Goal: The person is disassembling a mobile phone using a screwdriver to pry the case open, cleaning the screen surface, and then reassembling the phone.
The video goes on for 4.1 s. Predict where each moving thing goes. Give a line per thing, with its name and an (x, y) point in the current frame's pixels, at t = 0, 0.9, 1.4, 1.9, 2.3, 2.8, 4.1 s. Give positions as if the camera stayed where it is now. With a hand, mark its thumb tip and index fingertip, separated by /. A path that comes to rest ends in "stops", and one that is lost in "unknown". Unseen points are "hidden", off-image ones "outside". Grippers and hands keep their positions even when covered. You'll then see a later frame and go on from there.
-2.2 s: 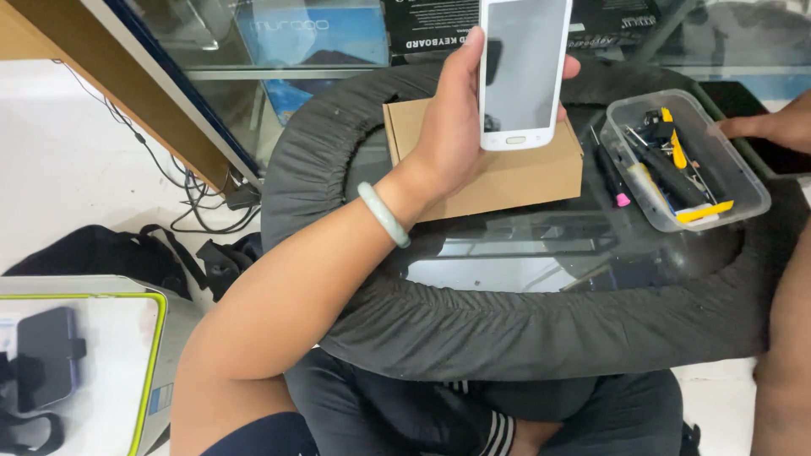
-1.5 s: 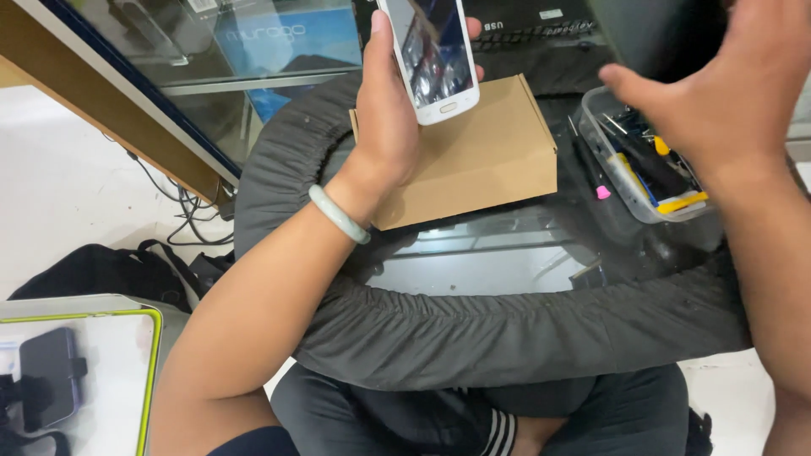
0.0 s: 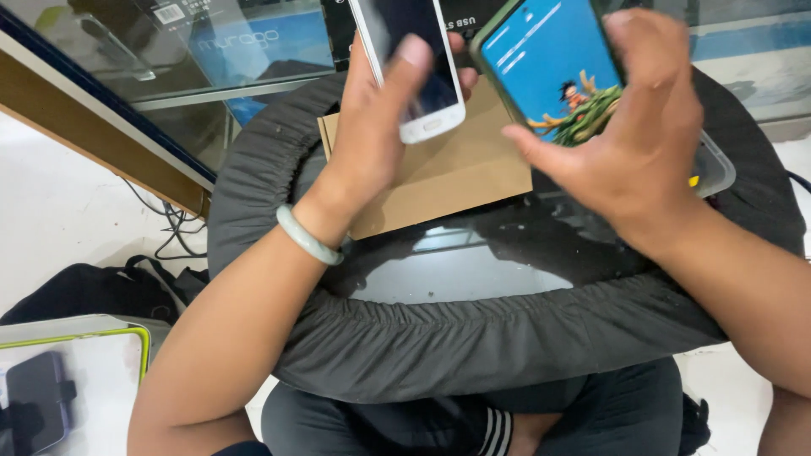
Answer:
white Samsung phone: (408, 57) (425, 67) (422, 68) (422, 67) (422, 68) (420, 69) (387, 68)
smartphone in green case: (553, 70) (522, 91) (522, 89) (519, 89) (518, 90) (514, 90) (489, 107)
left hand: (420, 54)/(416, 22) (478, 104)/(445, 37) (478, 103)/(443, 39) (477, 102)/(443, 39) (476, 103)/(446, 39) (476, 102)/(442, 42) (431, 63)/(406, 27)
right hand: (509, 116)/(621, 24) (483, 150)/(549, 66) (484, 154)/(567, 82) (484, 156)/(550, 75) (483, 156)/(546, 78) (484, 158)/(544, 57) (525, 174)/(509, 55)

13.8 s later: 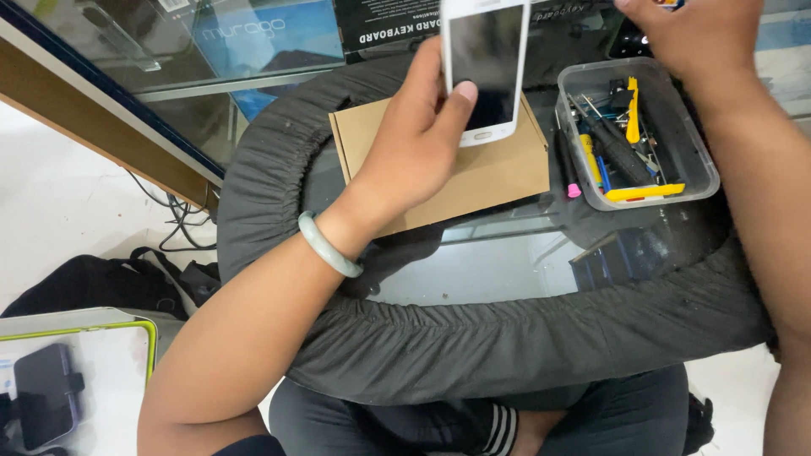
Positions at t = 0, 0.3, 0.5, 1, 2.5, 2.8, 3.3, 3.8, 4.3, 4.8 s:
white Samsung phone: (485, 66) (504, 70) (488, 89) (527, 124) (520, 121) (521, 125) (524, 115) (513, 88) (509, 105) (514, 107)
left hand: (463, 86)/(480, 47) (480, 92)/(498, 49) (487, 109)/(504, 66) (514, 157)/(543, 124) (500, 123)/(527, 116) (502, 125)/(532, 102) (497, 113)/(524, 88) (487, 90)/(514, 52) (482, 98)/(485, 104) (492, 98)/(498, 98)

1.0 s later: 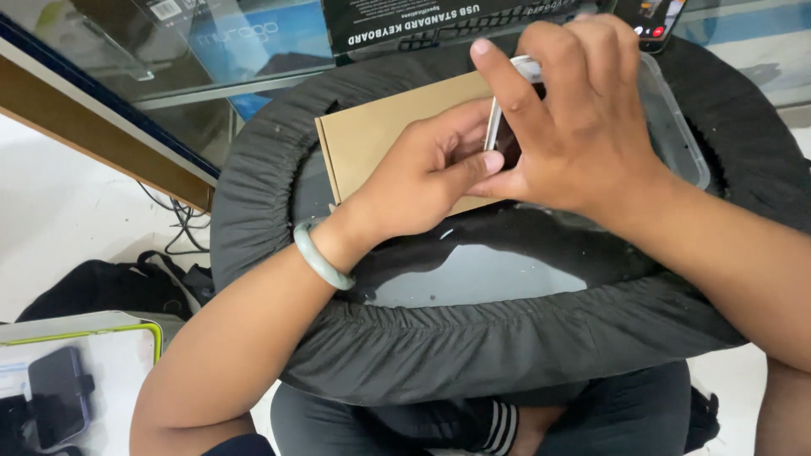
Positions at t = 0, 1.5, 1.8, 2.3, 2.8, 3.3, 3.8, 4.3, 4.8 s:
white Samsung phone: (509, 124) (504, 121) (506, 124) (509, 114) (496, 87) (492, 104) (497, 107) (501, 104) (489, 67)
left hand: (498, 157)/(527, 123) (485, 123)/(512, 115) (487, 125)/(517, 100) (480, 113)/(509, 87) (467, 91)/(494, 52) (462, 100)/(467, 105) (473, 99)/(480, 99) (479, 99)/(488, 84) (459, 75)/(469, 55)
right hand: (447, 166)/(482, 48) (497, 95)/(521, 39) (524, 66)/(526, 48) (521, 69)/(531, 14) (481, 123)/outside (488, 122)/(528, 41) (511, 97)/(532, 38) (540, 78)/(535, 22) (501, 110)/(524, 45)

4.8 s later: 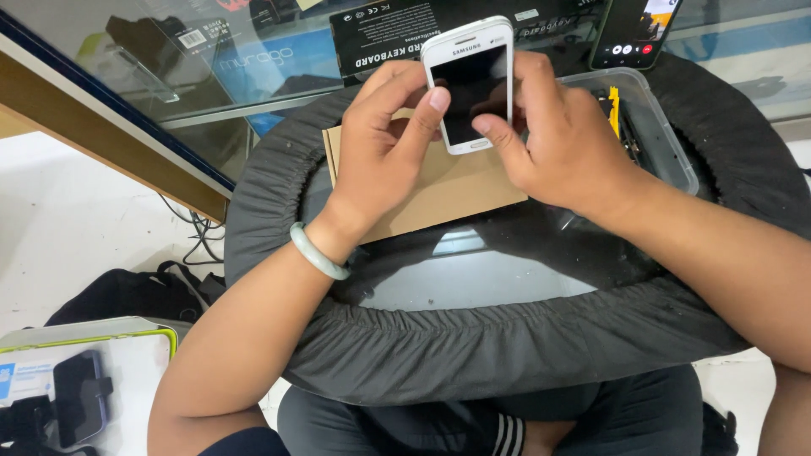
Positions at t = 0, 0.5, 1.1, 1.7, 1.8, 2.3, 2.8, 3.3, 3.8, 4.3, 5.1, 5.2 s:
white Samsung phone: (471, 86) (478, 87) (473, 87) (471, 88) (471, 88) (465, 106) (467, 111) (418, 147) (447, 139) (431, 138) (441, 139) (442, 139)
left hand: (440, 94)/(451, 76) (457, 122)/(451, 50) (446, 106)/(448, 51) (441, 101)/(446, 45) (440, 100)/(446, 46) (442, 98)/(424, 26) (424, 108)/(417, 61) (403, 88)/(433, 52) (416, 87)/(457, 47) (368, 72)/(459, 53) (388, 81)/(466, 60) (389, 81)/(469, 58)
right hand: (487, 124)/(505, 66) (516, 86)/(519, 88) (506, 117)/(499, 81) (497, 118)/(493, 84) (498, 117)/(493, 84) (500, 118)/(495, 101) (499, 150)/(493, 120) (594, 94)/(591, 88) (589, 153)/(604, 144) (602, 135)/(607, 130) (604, 108)/(612, 96) (600, 105)/(611, 91)

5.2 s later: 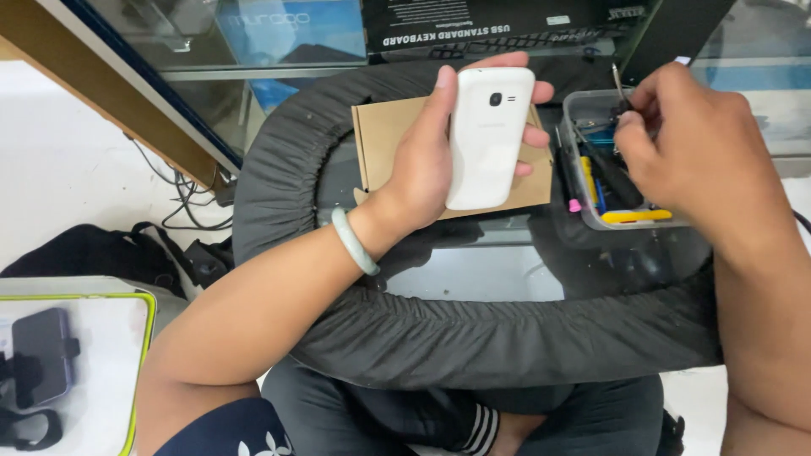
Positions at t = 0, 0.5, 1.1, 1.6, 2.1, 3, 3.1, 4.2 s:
white Samsung phone: (488, 137) (489, 134) (501, 143) (505, 151) (508, 152) (541, 203) (540, 205) (537, 187)
black screwdriver with blue cap: (630, 117) (577, 170) (587, 209) (565, 213) (560, 215) (694, 283) (690, 285) (641, 236)
left hand: (450, 70)/(526, 59) (450, 72)/(525, 61) (461, 89)/(546, 76) (468, 100)/(558, 89) (472, 107)/(559, 90) (557, 224)/(595, 188) (557, 229)/(594, 191) (559, 209)/(590, 157)
right hand: (633, 124)/(643, 112) (581, 169)/(585, 156) (584, 221)/(585, 203) (569, 236)/(564, 215) (563, 238)/(550, 223) (675, 290)/(672, 265) (659, 288)/(660, 265) (598, 244)/(627, 211)

